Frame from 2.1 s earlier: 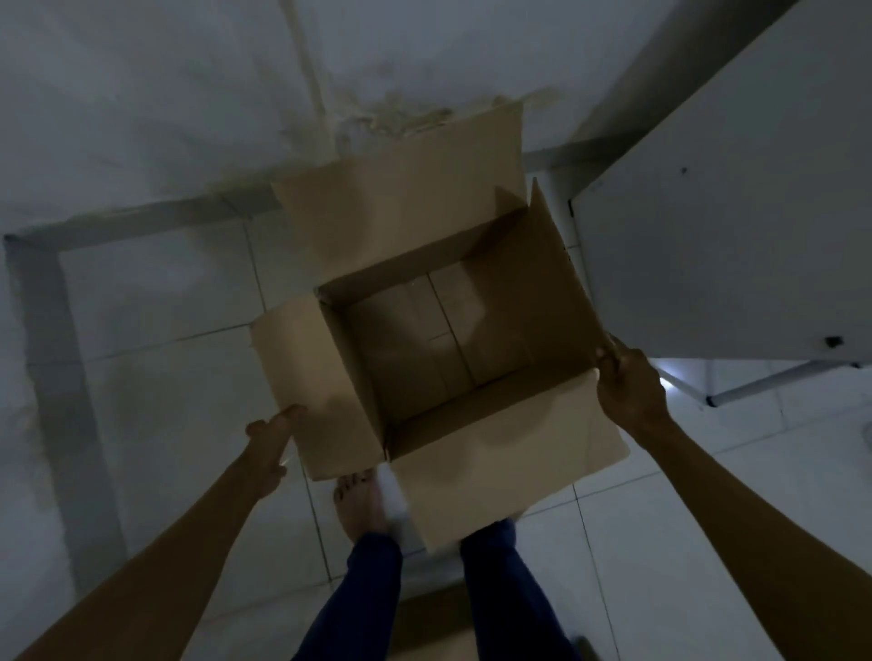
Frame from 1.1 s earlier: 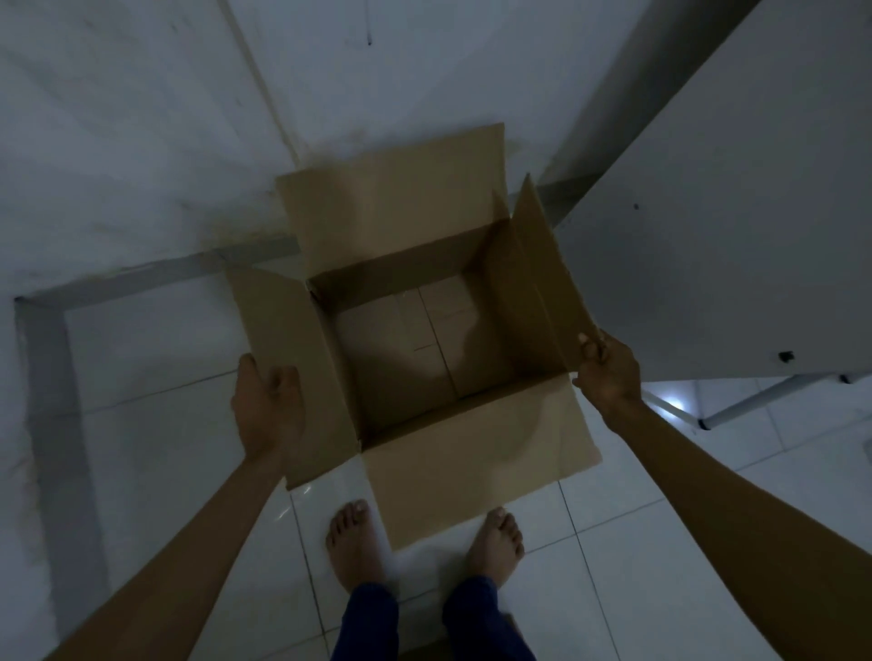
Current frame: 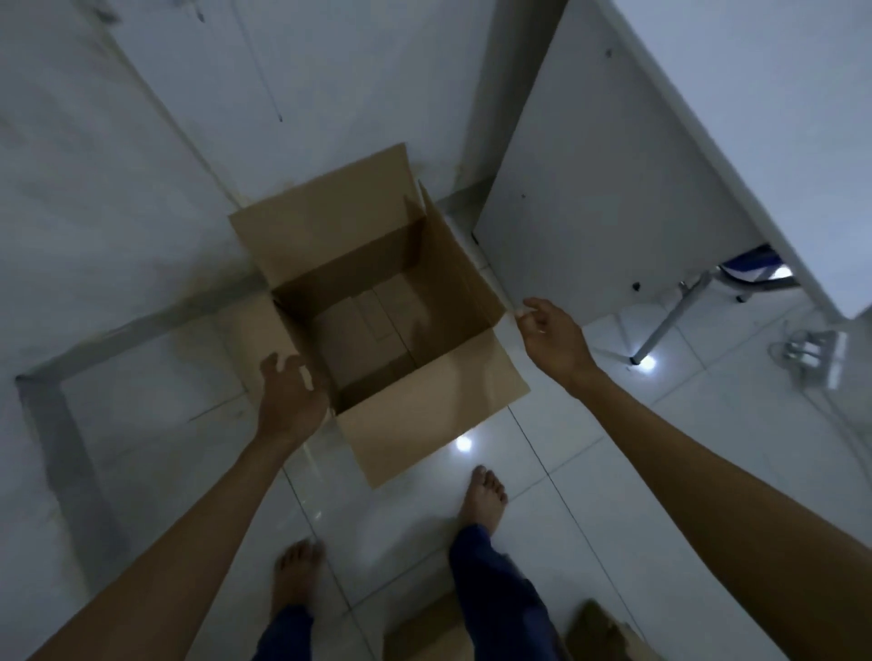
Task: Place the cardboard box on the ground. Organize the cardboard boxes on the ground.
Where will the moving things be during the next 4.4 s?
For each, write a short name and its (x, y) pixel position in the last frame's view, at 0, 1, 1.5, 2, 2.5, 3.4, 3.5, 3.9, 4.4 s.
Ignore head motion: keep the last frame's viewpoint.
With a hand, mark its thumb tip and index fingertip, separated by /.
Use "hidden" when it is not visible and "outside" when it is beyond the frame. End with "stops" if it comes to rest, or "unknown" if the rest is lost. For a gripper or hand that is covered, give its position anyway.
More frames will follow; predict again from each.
cardboard box with green lettering: (429, 638) (429, 638) (429, 638) (448, 642) (456, 640) (451, 477) (448, 465) (444, 461) (438, 452)
left hand: (318, 377)/(306, 362) (483, 558)/(487, 533) outside/(543, 650) outside/(502, 623) outside/(480, 636) (454, 472)/(453, 454) (445, 462)/(449, 437) (444, 462)/(463, 434) (487, 579)/(506, 538)
right hand: (524, 314)/(526, 301) outside outside outside outside (512, 590)/(507, 574) (504, 573)/(502, 556) (487, 561)/(496, 546) (493, 618)/(498, 605)

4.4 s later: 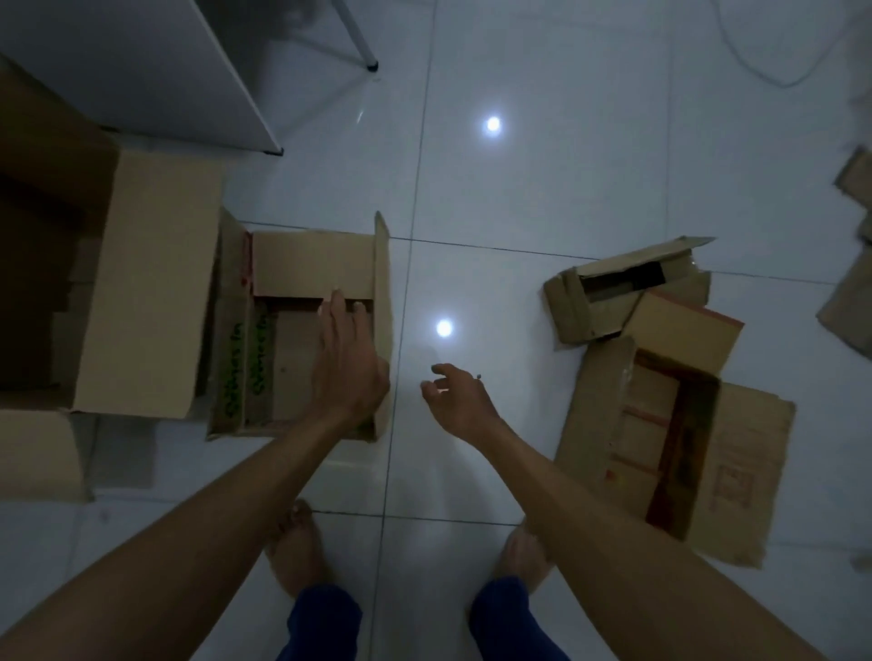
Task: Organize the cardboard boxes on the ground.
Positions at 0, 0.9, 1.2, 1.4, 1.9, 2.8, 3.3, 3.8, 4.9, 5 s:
cardboard box with red trim: (665, 436) (655, 432) (650, 437) (657, 434) (655, 467) (482, 341) (464, 334) stops
left hand: (377, 360)/(356, 310) (664, 440)/(613, 404) (634, 427)/(616, 398) (634, 424)/(625, 415) (622, 476)/(620, 466) (422, 347)/(421, 354) (400, 419)/(391, 400) (569, 303)/(571, 292) (622, 302)/(602, 298) (611, 319)/(599, 301)
right hand: (422, 381)/(432, 369) (766, 458)/(794, 461) (751, 469)/(773, 480) (774, 481)/(758, 487) (773, 524)/(765, 523) (584, 341)/(575, 348) (547, 358)/(548, 355) (671, 314)/(669, 310) (657, 294)/(708, 260) (654, 295)/(701, 262)

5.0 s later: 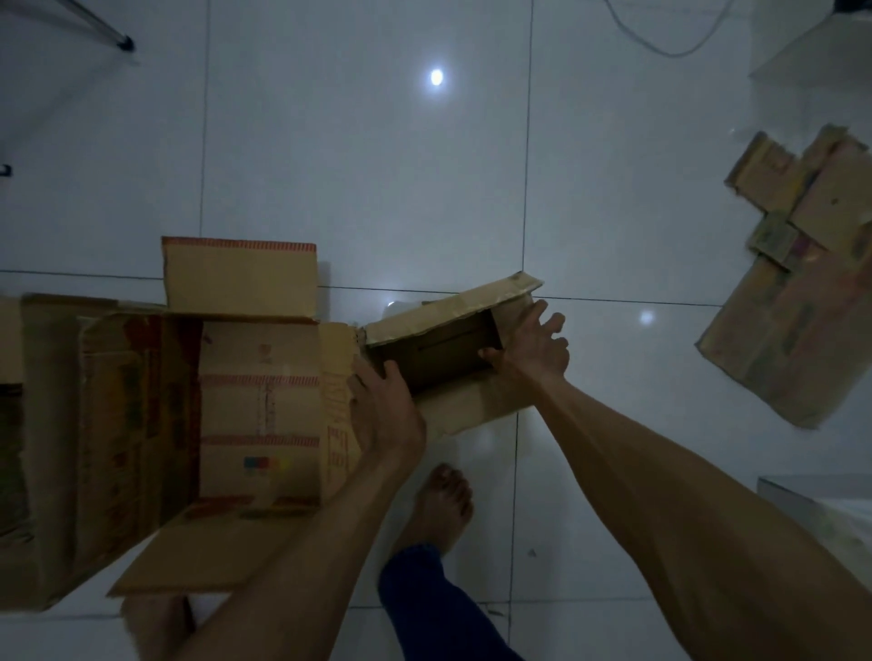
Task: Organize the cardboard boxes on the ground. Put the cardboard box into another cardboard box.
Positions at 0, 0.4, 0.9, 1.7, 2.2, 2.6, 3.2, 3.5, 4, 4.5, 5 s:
cardboard box with green lettering: (34, 450) (34, 450) (34, 450) (34, 450) (34, 450) (34, 450) (34, 450) (34, 450) (46, 449) (74, 439) (53, 433)
small narrow cardboard box: (447, 354) (448, 353) (490, 369) (435, 460) (347, 499) stops
left hand: (401, 404)/(390, 378) (420, 409)/(386, 379) (410, 368)/(415, 351) (398, 415)/(432, 379) (375, 454)/(384, 439) (41, 559)/(83, 526) outside outside outside outside outside
right hand: (481, 353)/(541, 307) (497, 351)/(539, 326) (555, 416)/(559, 417) (380, 539)/(381, 534) (431, 576)/(416, 579) (241, 586)/(202, 629) outside/(65, 527) outside outside (38, 400)/outside outside/(7, 292)

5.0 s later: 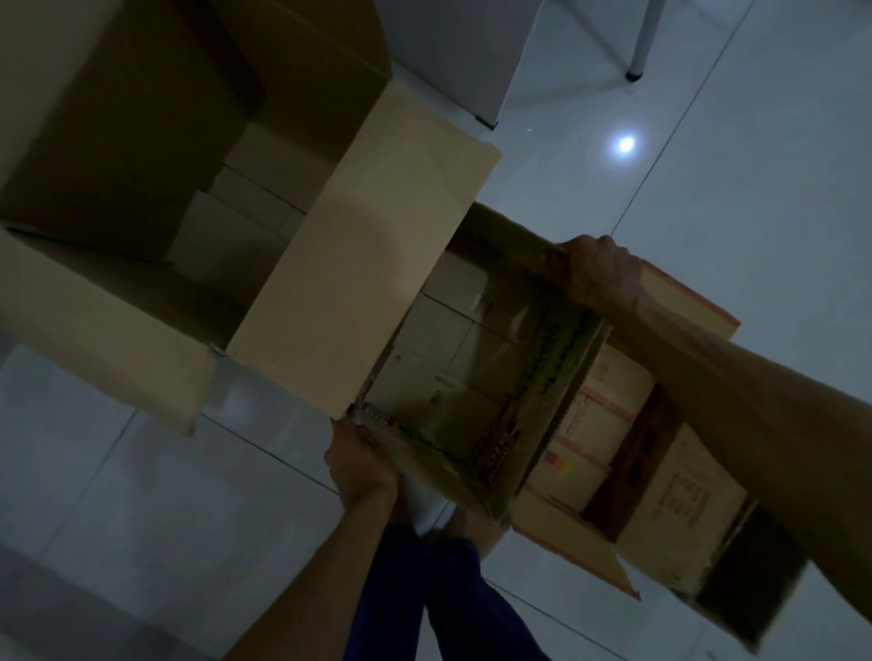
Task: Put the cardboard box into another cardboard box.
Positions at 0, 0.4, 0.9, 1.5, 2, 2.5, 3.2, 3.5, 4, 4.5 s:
cardboard box with green lettering: (470, 361) (480, 355) (495, 370) (586, 415) hidden hidden hidden hidden outside (73, 77)
left hand: (354, 424)/(345, 415) (350, 419)/(361, 412) (353, 444)/(352, 423) (155, 603)/(216, 641) unknown
right hand: (557, 257)/(564, 258) (587, 266)/(599, 280) (627, 249)/(633, 264) outside unknown

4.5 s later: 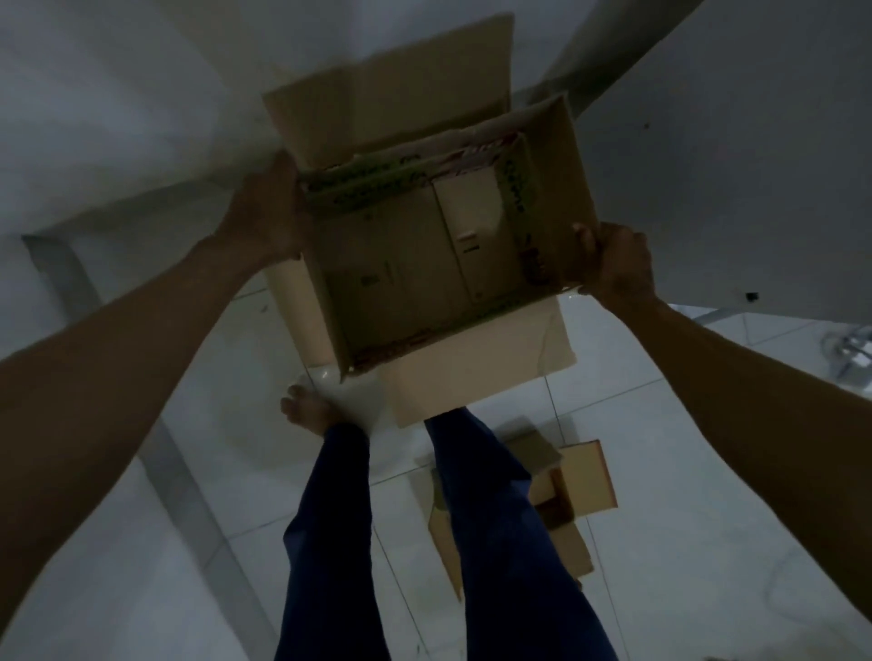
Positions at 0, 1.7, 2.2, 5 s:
left hand: (303, 213)/(293, 193) (342, 229)/(328, 191) (349, 275)/(348, 234) (372, 249)/(367, 234)
right hand: (577, 230)/(582, 251) (537, 247)/(566, 242) (521, 265)/(522, 279) (511, 273)/(516, 276)

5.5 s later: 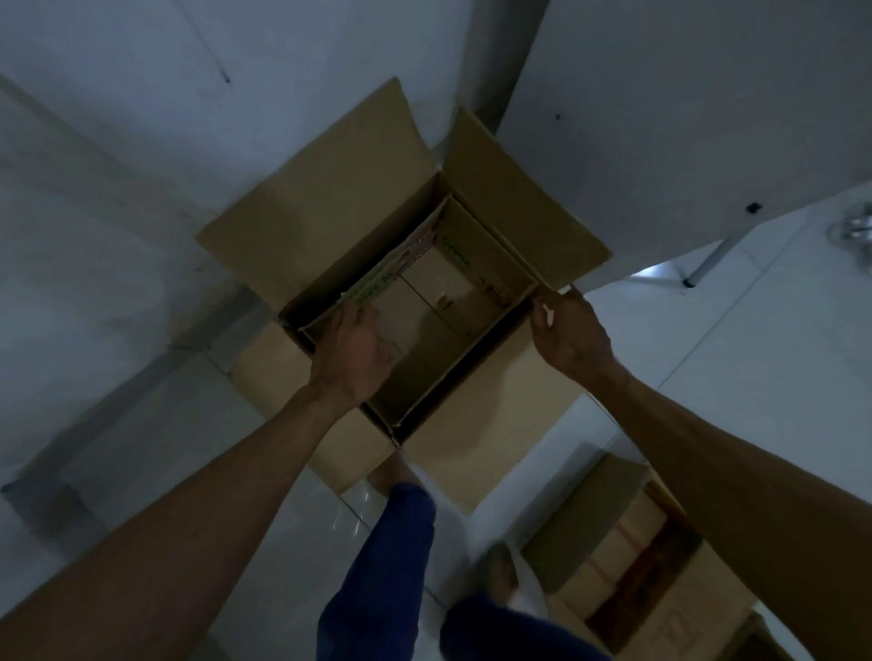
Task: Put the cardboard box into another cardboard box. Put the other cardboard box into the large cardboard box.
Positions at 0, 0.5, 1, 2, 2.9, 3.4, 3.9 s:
cardboard box with red trim: (634, 566) (634, 566) (634, 566) (654, 580) (734, 610) (511, 456) (440, 319)
left hand: (378, 337)/(373, 322) (499, 461)/(491, 446) (649, 613)/(637, 579) (631, 577)/(646, 597) (720, 621)/(706, 582) (441, 386)/(451, 367) (355, 181)/(366, 204)
right hand: (542, 306)/(538, 309) (682, 471)/(662, 450) outside outside outside (715, 549)/(710, 573) (579, 375)/(572, 392)

